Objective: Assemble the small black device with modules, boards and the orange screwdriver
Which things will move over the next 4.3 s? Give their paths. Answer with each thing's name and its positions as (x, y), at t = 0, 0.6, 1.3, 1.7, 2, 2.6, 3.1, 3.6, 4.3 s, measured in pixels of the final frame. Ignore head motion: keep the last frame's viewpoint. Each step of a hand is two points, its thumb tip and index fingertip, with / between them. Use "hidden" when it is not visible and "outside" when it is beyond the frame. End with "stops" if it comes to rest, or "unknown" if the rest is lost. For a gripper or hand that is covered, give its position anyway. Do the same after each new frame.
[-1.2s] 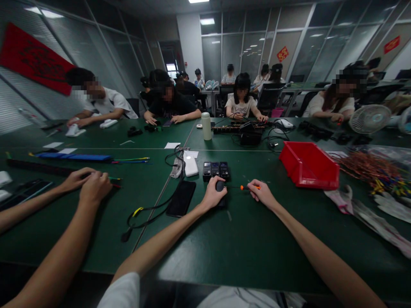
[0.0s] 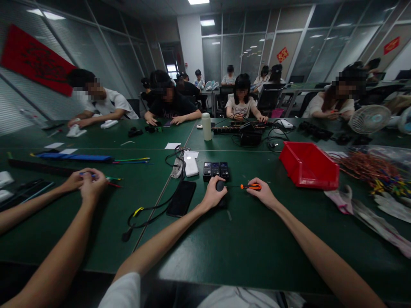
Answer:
right hand: (248, 190)/(250, 186) (248, 187)/(249, 190) (247, 191)/(246, 187) (246, 190)/(245, 193) (243, 194)/(244, 190) (244, 192)/(242, 189) (241, 190)/(241, 185) stops

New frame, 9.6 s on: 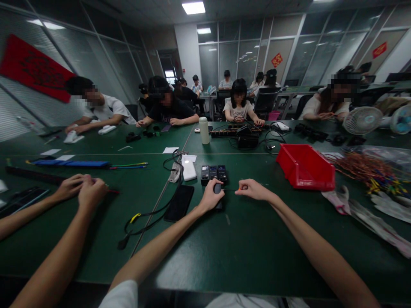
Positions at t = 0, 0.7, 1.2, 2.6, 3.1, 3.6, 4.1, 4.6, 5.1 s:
small black device: (218, 192) (219, 194) (219, 195) (222, 192) (224, 193) (226, 191) (224, 188) (228, 184) (226, 185)
left hand: (222, 191)/(223, 185) (223, 191)/(224, 184) (223, 192)/(222, 183) (225, 197)/(225, 182) (229, 205)/(224, 181) (230, 202)/(225, 185) (227, 199)/(224, 185) (229, 198)/(225, 181) (229, 197)/(225, 183)
right hand: (237, 194)/(242, 194) (240, 190)/(246, 189) (235, 195)/(237, 192) (225, 199)/(224, 186) (225, 200)/(227, 186) (227, 197)/(230, 182) (225, 199)/(226, 184) (228, 193)/(230, 178) (229, 195)/(230, 177)

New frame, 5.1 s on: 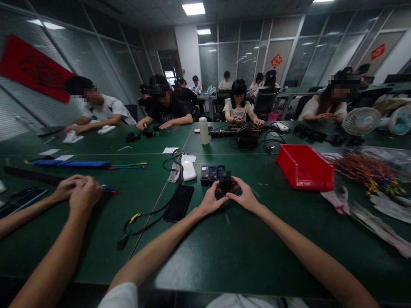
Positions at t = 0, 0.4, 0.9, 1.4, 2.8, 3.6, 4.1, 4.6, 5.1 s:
small black device: (226, 185) (225, 184) (225, 186) (225, 186) (222, 196) (222, 191) (222, 192) (221, 192) (218, 189)
left hand: (229, 197)/(225, 183) (228, 197)/(224, 184) (228, 197)/(224, 184) (230, 201)/(225, 185) (223, 201)/(219, 193) (222, 196)/(217, 188) (221, 197)/(218, 189) (223, 199)/(222, 184) (224, 196)/(215, 177)
right hand: (229, 195)/(230, 177) (228, 197)/(230, 177) (228, 197)/(231, 178) (229, 198)/(231, 180) (230, 202)/(228, 188) (230, 197)/(228, 183) (230, 196)/(229, 183) (230, 194)/(229, 184) (235, 199)/(235, 190)

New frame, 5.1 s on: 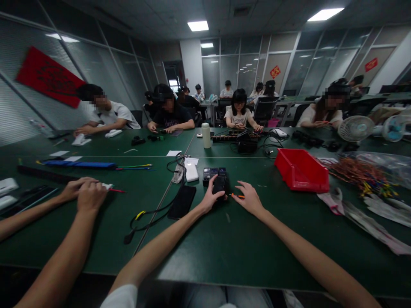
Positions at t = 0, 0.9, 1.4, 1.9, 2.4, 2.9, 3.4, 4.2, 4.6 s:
orange screwdriver: (240, 197) (244, 187) stops
right hand: (235, 196)/(235, 187) (243, 187)/(242, 189) (242, 188)/(242, 191) (243, 189)/(242, 191) (242, 189)/(242, 190) (244, 185)/(245, 189) (246, 184)/(244, 184) stops

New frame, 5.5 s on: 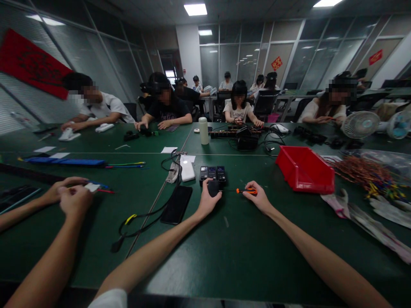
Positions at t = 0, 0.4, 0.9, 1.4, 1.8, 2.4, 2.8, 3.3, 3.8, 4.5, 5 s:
orange screwdriver: (245, 191) (245, 192) (246, 193) (246, 193) (245, 193) (245, 192) (245, 193) (244, 191) (245, 192) (243, 194) (238, 199)
right hand: (245, 192)/(247, 188) (246, 190)/(245, 187) (244, 194)/(246, 185) (245, 193)/(246, 185) (247, 188)/(245, 188) (245, 193)/(246, 187) (247, 189)/(246, 190) (245, 191)/(244, 190) (245, 193)/(245, 188) (242, 194)/(242, 192) (238, 203)/(237, 199)

